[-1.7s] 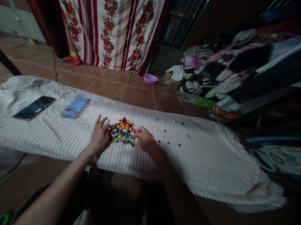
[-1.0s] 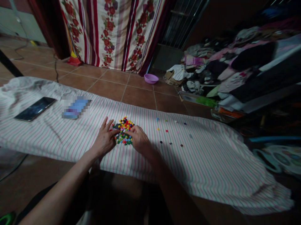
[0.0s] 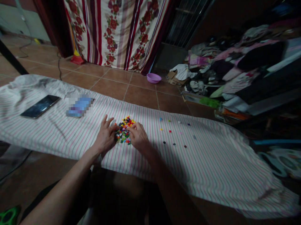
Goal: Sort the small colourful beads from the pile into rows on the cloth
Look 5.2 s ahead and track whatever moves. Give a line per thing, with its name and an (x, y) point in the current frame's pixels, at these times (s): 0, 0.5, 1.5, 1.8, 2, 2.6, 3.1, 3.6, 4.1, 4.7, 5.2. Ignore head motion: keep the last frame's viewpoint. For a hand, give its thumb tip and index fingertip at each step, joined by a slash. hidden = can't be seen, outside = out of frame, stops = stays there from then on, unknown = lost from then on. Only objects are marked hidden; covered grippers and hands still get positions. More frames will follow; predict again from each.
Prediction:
dark grey bead: hidden hidden (125, 127) (129, 130) (137, 132) (167, 140) (181, 146) (177, 148) stops
left hand: (111, 131)/(119, 129) (109, 130)/(115, 128) (111, 128)/(116, 128) (111, 129)/(116, 128) (112, 129)/(116, 128) (116, 128)/(119, 128) (119, 127)/(121, 127) (121, 127)/(123, 126) (121, 127)/(123, 127) (117, 126)/(121, 126) (114, 125)/(118, 125)
right hand: (130, 131)/(125, 130) (127, 129)/(124, 130) (126, 129)/(126, 127) (130, 132)/(130, 130) (137, 135)/(136, 133) (166, 143)/(165, 140) (181, 148)/(178, 146) (178, 150)/(174, 149) (176, 149)/(171, 144) (177, 147)/(172, 144) (180, 145)/(173, 143)

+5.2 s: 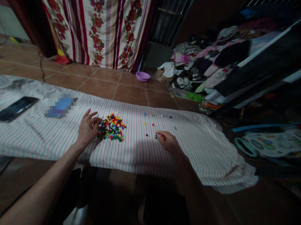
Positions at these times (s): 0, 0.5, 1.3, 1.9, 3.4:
left hand: (95, 122)/(101, 122) (96, 128)/(102, 128) (102, 139)/(108, 136) (103, 139)/(109, 136) (100, 137)/(108, 137)
right hand: (160, 136)/(156, 134) (134, 132)/(130, 133) (116, 131)/(112, 130) (110, 134)/(109, 135) (110, 134)/(109, 134)

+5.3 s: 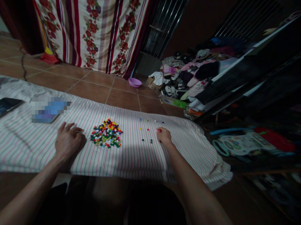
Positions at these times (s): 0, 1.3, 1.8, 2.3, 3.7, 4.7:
right hand: (160, 133)/(156, 130) (167, 131)/(163, 127) (145, 148)/(139, 147) (117, 155)/(114, 154) (108, 140)/(108, 139) (117, 141)/(114, 140)

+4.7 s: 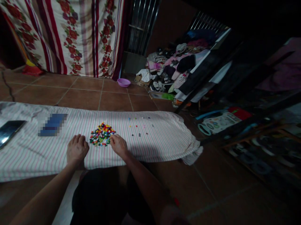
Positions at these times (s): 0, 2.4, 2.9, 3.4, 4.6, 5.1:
pale beige bead: (111, 138) (157, 132) (156, 132) (156, 132) stops
right hand: (112, 140)/(109, 139) (158, 134)/(155, 133) (157, 134)/(155, 133) (157, 135)/(154, 133) (135, 128)/(133, 127) (113, 128)/(111, 127)

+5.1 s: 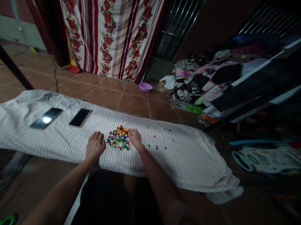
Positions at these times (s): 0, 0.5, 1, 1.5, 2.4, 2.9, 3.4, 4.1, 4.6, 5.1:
yellow bead: hidden hidden (128, 131) (132, 131) (148, 134) stops
right hand: (130, 132)/(128, 130) (128, 132)/(125, 130) (128, 132)/(127, 131) (132, 132)/(131, 130) (148, 136)/(146, 134) (147, 137)/(145, 135) (147, 136)/(145, 135) (146, 134)/(144, 133) (132, 134)/(130, 133) (129, 132)/(126, 132)

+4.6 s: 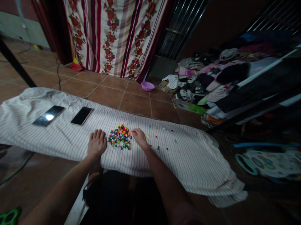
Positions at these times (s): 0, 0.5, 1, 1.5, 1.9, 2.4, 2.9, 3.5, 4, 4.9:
yellow bead: hidden hidden hidden (127, 129) (131, 130) (143, 130) (149, 132) (148, 135) (149, 136) (150, 137)
right hand: (134, 133)/(131, 133) (131, 132)/(128, 131) (129, 131)/(127, 129) (128, 130)/(127, 130) (132, 131)/(130, 130) (143, 131)/(141, 130) (149, 135)/(147, 133) (149, 136)/(147, 134) (149, 137)/(147, 135) (136, 131)/(133, 130)

